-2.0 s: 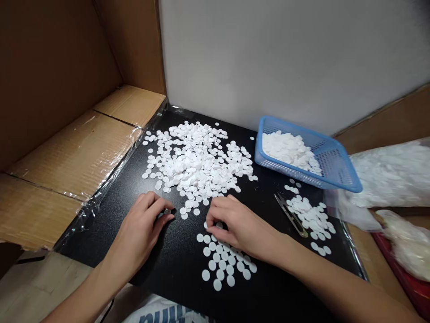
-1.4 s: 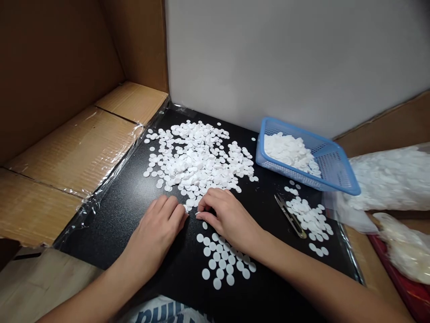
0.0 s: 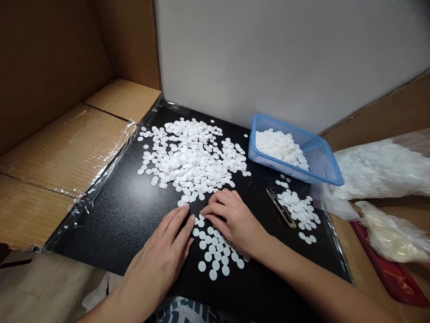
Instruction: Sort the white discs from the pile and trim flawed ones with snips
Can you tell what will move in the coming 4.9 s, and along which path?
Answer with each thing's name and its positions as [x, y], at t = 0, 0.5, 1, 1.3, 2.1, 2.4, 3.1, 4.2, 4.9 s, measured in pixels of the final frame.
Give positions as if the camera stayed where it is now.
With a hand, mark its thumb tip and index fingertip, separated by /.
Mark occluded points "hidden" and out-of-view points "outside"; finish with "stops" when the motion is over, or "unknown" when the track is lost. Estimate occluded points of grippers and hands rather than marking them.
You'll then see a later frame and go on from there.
metal thread snips: [282, 207] [280, 203] [279, 200] [276, 189] [307, 179] [305, 188] [294, 194] [276, 194] [283, 207]
small white disc: hidden hidden [245, 205] [284, 201] [282, 189] [279, 187] [290, 200] [232, 210] hidden
left hand: [190, 238]/[199, 220] [200, 213]/[202, 212] [251, 203]/[242, 208] [306, 205]/[293, 196] [292, 188]/[288, 186] [283, 185]/[286, 181] [300, 193]/[292, 185] [223, 199]/[217, 201] [170, 198]/[176, 201]
right hand: [205, 213]/[201, 215] [239, 189]/[241, 198] [274, 189]/[274, 185] [272, 189]/[280, 194] [314, 184]/[297, 169] [310, 192]/[291, 170] [297, 197]/[284, 179] [275, 194]/[270, 183] [233, 216]/[212, 211]

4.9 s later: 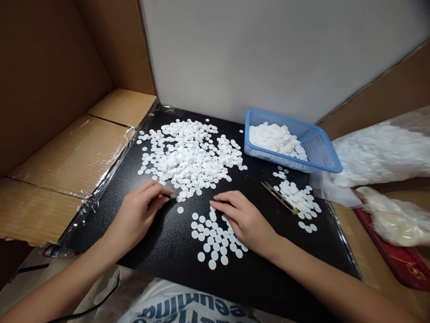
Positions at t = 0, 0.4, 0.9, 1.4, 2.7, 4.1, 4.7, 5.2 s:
left hand: [167, 195]/[173, 197] [184, 195]/[184, 197] [174, 190]/[179, 197] [181, 199]/[189, 199] [176, 211]/[174, 212] [167, 195]/[167, 200] [167, 186]/[170, 193] [175, 189]/[173, 195]
right hand: [229, 209]/[208, 205] [196, 193]/[193, 190] [202, 186]/[200, 187] [200, 195]/[202, 199] [190, 200]/[191, 204] [198, 195]/[196, 196] [196, 197]/[196, 200] [192, 190]/[195, 195]

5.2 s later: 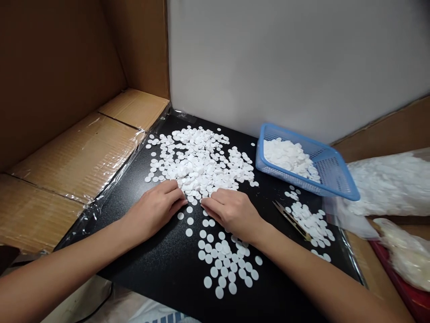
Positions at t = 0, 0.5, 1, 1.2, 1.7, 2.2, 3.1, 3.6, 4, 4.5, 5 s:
small white disc: [189, 232] [189, 232] [189, 232] [189, 232] [189, 232] [189, 232] [189, 232] [202, 232] hidden hidden hidden
left hand: [185, 200]/[182, 206] [185, 200]/[184, 207] [191, 208]/[189, 212] [187, 196]/[188, 200] [182, 214]/[178, 215] [179, 216]/[179, 226] [167, 206]/[171, 213] [201, 253]/[206, 223] [219, 261]/[227, 249] [260, 312]/[280, 280] [225, 229]/[247, 211]
right hand: [204, 204]/[205, 209] [197, 206]/[197, 205] [211, 206]/[214, 214] [216, 206]/[215, 210] [201, 215]/[200, 218] [244, 210]/[221, 207] [238, 209]/[216, 202] [232, 229]/[205, 208] [252, 241]/[236, 214] [311, 207]/[300, 199] [207, 200]/[201, 175]

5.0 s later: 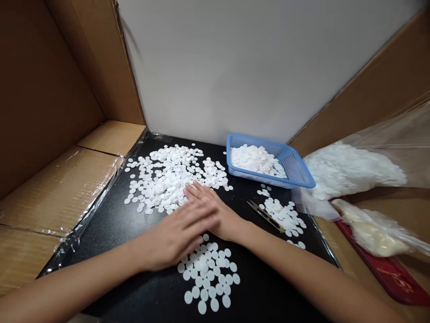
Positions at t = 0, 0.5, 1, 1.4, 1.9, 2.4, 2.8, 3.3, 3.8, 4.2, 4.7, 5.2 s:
small white disc: hidden hidden hidden [214, 222] [214, 222] [216, 220] [220, 223] [220, 224] [228, 228] [213, 229] [206, 219] hidden
left hand: [201, 239]/[218, 218] [183, 233]/[193, 201] [201, 235]/[211, 200] [195, 225]/[206, 199] [200, 222]/[207, 215] [194, 200]/[201, 202] [197, 212]/[206, 213] [201, 212]/[212, 210] [226, 225]/[230, 214] [212, 226]/[215, 234] [208, 217]/[208, 212] [196, 225]/[200, 231]
right hand: [188, 215]/[180, 191] [215, 232]/[200, 214] [218, 214]/[203, 207] [232, 227]/[215, 223] [228, 219]/[221, 218] [224, 222]/[215, 218] [227, 223]/[231, 229] [222, 223]/[221, 225] [233, 225]/[238, 225] [244, 210]/[237, 211] [229, 208]/[230, 218] [223, 223]/[226, 227]

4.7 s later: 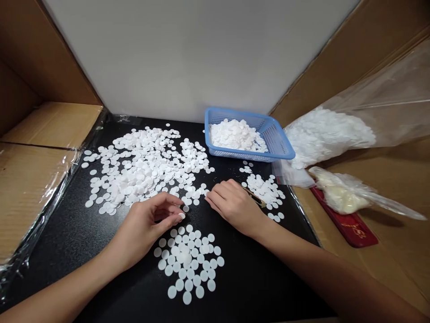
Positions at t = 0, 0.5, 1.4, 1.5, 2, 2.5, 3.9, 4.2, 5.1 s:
left hand: [183, 213]/[184, 206] [173, 221]/[178, 227] [176, 203]/[176, 207] [176, 204]/[176, 207] [176, 210]/[177, 210] [183, 206]/[183, 210] [176, 203]/[183, 204] [179, 203]/[182, 204] [172, 204]/[181, 204]
right hand: [208, 196]/[210, 205] [202, 214]/[205, 218] [210, 202]/[201, 207] [206, 209]/[199, 212] [205, 209]/[203, 213] [203, 210]/[207, 216] [196, 212]/[202, 220] [206, 204]/[211, 211] [209, 217]/[212, 221]

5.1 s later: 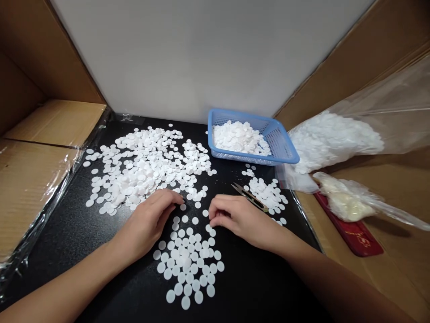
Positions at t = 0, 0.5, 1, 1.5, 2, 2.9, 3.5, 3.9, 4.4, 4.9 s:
left hand: [173, 206]/[182, 206] [181, 224]/[190, 231] [182, 209]/[187, 215] [179, 206]/[182, 211] [192, 224]/[195, 216] [193, 240]/[200, 224] [185, 227]/[190, 225] [186, 225]/[194, 221] [174, 198]/[181, 194] [178, 196]/[179, 199]
right hand: [210, 220]/[213, 224] [199, 211]/[197, 206] [193, 196]/[193, 198] [194, 195]/[192, 200] [207, 224]/[206, 226] [206, 207]/[203, 210] [210, 201]/[207, 206] [204, 200]/[199, 199] [202, 193]/[200, 201] [196, 199]/[196, 203]

